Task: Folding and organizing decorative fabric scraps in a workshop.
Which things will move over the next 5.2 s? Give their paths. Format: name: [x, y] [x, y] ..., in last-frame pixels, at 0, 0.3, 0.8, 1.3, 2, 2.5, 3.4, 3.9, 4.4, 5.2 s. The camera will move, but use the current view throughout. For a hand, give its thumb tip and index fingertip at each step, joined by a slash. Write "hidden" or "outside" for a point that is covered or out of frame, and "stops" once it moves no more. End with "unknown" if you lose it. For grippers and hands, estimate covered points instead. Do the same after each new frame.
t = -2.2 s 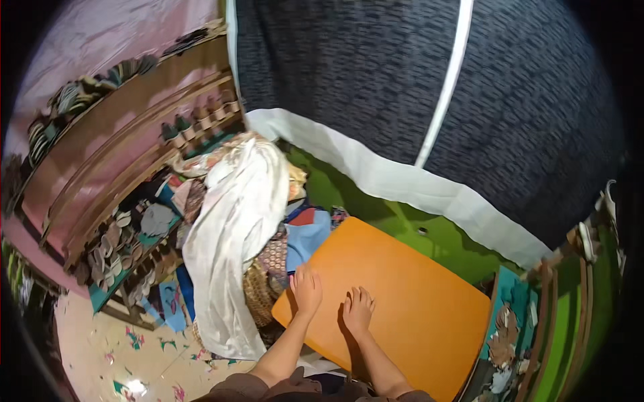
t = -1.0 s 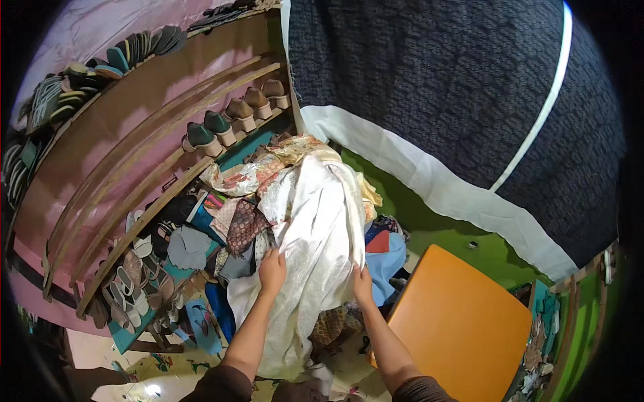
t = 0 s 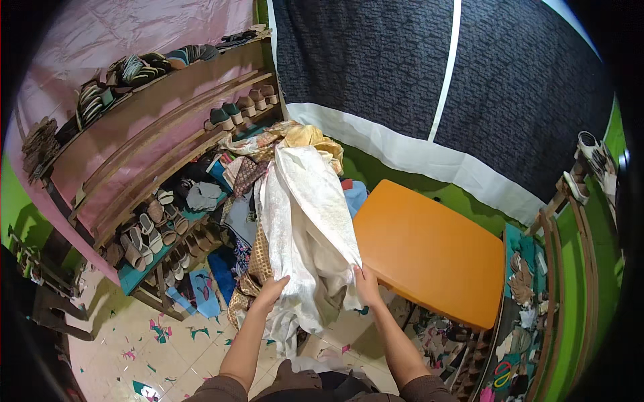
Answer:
white satin fabric with floral print: [310, 229] [302, 255] [276, 285] [294, 259] [307, 189] [308, 189] [281, 221] [318, 379] outside outside
left hand: [289, 279]/[289, 277] [282, 316]/[286, 309] outside/[285, 395] [276, 315]/[273, 285] [275, 208]/[278, 201] [290, 203]/[287, 196] [276, 261]/[283, 252] [282, 339]/[294, 332] [321, 370]/[334, 362] [403, 362]/[410, 348]
right hand: [356, 267]/[355, 264] [353, 296]/[350, 293] [300, 329]/[299, 323] [309, 301]/[308, 297] [347, 203]/[351, 203] [335, 190]/[343, 163] [327, 256]/[327, 248] [419, 340]/[429, 328] [376, 400]/[378, 392] [469, 352]/[469, 342]

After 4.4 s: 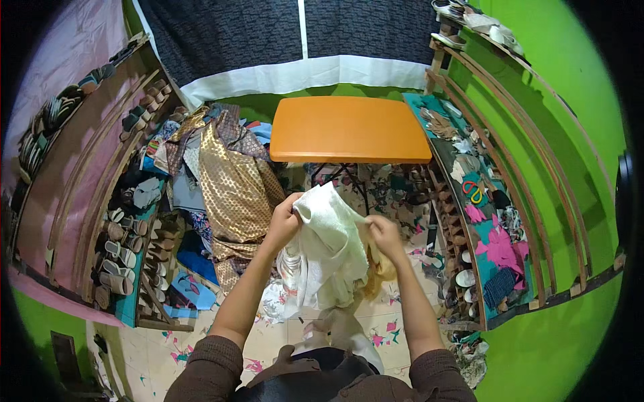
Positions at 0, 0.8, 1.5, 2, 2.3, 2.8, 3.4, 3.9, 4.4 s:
white satin fabric with floral print: [327, 256] [379, 215] [347, 228] [354, 203] [349, 213] [346, 222] [350, 211] [378, 204] [348, 192]
left hand: [305, 210]/[310, 197] [367, 187]/[363, 175] [357, 155]/[356, 154] [350, 181]/[336, 149] [344, 166]/[341, 167] [360, 175]/[357, 160] [335, 208]/[337, 187] [353, 209]/[353, 207] [338, 145]/[340, 138]
right hand: [371, 226]/[367, 220] [397, 133]/[391, 125] [362, 204]/[358, 194] [399, 148]/[393, 137] [399, 159]/[406, 157] [371, 170]/[364, 169] [380, 151]/[371, 145] [439, 131]/[431, 126] [408, 157]/[419, 134]

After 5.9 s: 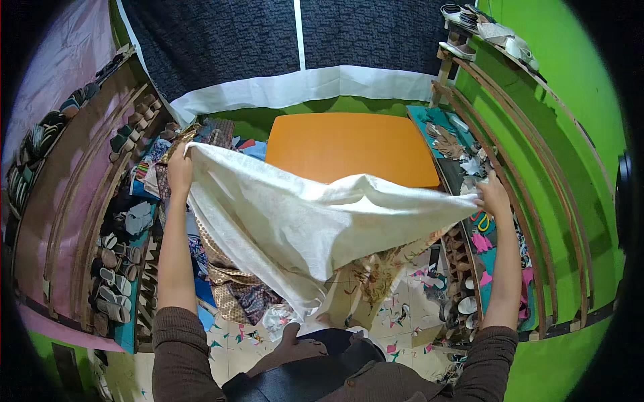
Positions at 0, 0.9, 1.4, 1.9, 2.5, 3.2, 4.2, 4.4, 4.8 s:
white satin fabric with floral print: [322, 229] [314, 227] [345, 179] [357, 181] [370, 217] [391, 216] [401, 181] [391, 163] [353, 165]
left hand: [185, 153]/[188, 147] [310, 132]/[323, 117] [276, 91]/[279, 78] [241, 133]/[234, 120] [295, 196]/[294, 197] [393, 154]/[387, 135] [328, 127]/[333, 127] [340, 81]/[349, 69] [287, 69]/[289, 54]
right hand: [470, 201]/[475, 186] [337, 204]/[342, 199] [437, 177]/[433, 177] [472, 138]/[469, 133] [432, 162]/[430, 169] [406, 163]/[393, 158] [451, 148]/[440, 138] [439, 149]/[432, 135] [390, 181]/[381, 171]

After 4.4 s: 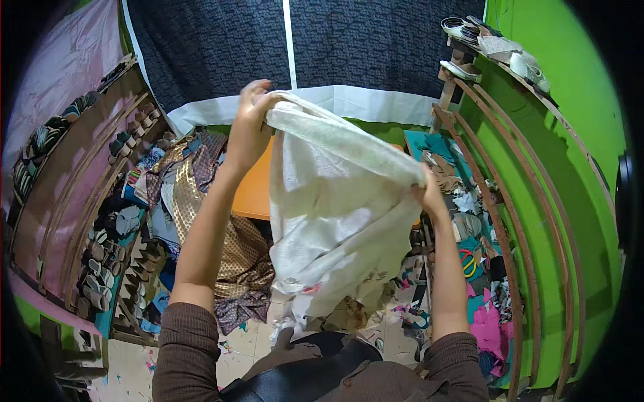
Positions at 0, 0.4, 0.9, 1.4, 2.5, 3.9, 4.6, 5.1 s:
white satin fabric with floral print: [337, 206] [297, 203] [256, 233] [271, 234] [330, 195] [338, 239] [277, 257] [283, 260]
left hand: [272, 114]/[282, 100] [211, 107]/[212, 91] [180, 140]/[181, 129] [168, 144]/[171, 134] [210, 138]/[213, 133] [263, 174]/[266, 173] [262, 230]/[272, 189] [225, 199]/[230, 189]
right hand: [413, 188]/[407, 171] [357, 219]/[349, 206] [356, 267]/[356, 263] [393, 247]/[389, 240] [479, 178]/[472, 166] [399, 194]/[391, 194] [297, 212]/[292, 195] [356, 224]/[344, 210]

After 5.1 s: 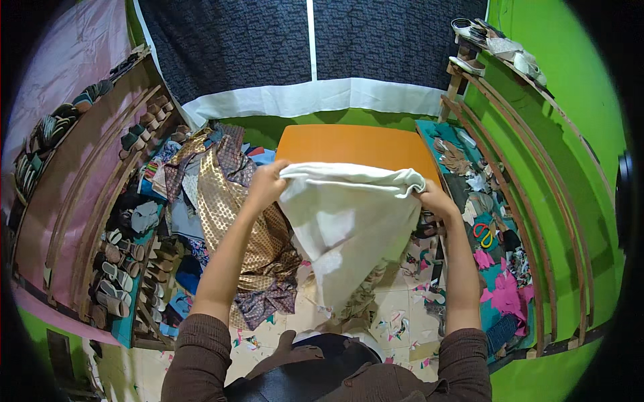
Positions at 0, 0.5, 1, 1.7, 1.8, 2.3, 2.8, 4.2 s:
white satin fabric with floral print: [350, 231] [380, 178] [403, 166] [378, 119] [377, 105] [362, 146] [371, 159] [380, 171]
left hand: [287, 177]/[291, 167] [354, 105]/[337, 81] [352, 95]/[334, 86] [329, 58]/[327, 59] [328, 45]/[327, 47] [338, 116]/[326, 108] [362, 164]/[358, 153] [392, 220]/[384, 208]
right hand: [412, 193]/[399, 182] [450, 131]/[446, 123] [461, 107]/[453, 103] [417, 71]/[416, 68] [413, 58]/[412, 56] [374, 122]/[381, 113] [378, 162]/[379, 153] [420, 217]/[418, 212]

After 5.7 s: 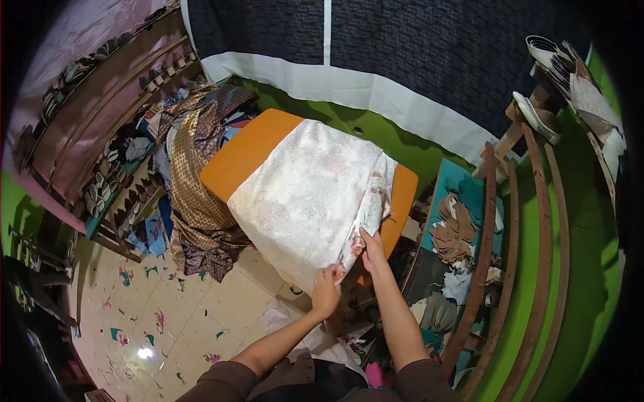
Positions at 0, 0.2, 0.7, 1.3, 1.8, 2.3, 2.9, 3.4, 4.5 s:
white satin fabric with floral print: [314, 199] [311, 198] [309, 197] [296, 187] [301, 185] [315, 178] [325, 170] [320, 164] [308, 195]
left hand: [337, 282]/[335, 267] [328, 282]/[325, 274] [299, 272]/[298, 267] [278, 265]/[278, 263] [266, 236]/[267, 235] [315, 195]/[315, 192] [345, 164]/[341, 165] [346, 180]/[347, 165] [243, 231]/[251, 216]
right hand: [363, 230]/[360, 226] [362, 227]/[362, 220] [373, 211]/[374, 205] [322, 166]/[322, 164] [341, 195]/[345, 185] [387, 180]/[388, 172] [384, 153]/[383, 155] [366, 165]/[371, 156] [311, 266]/[328, 259]

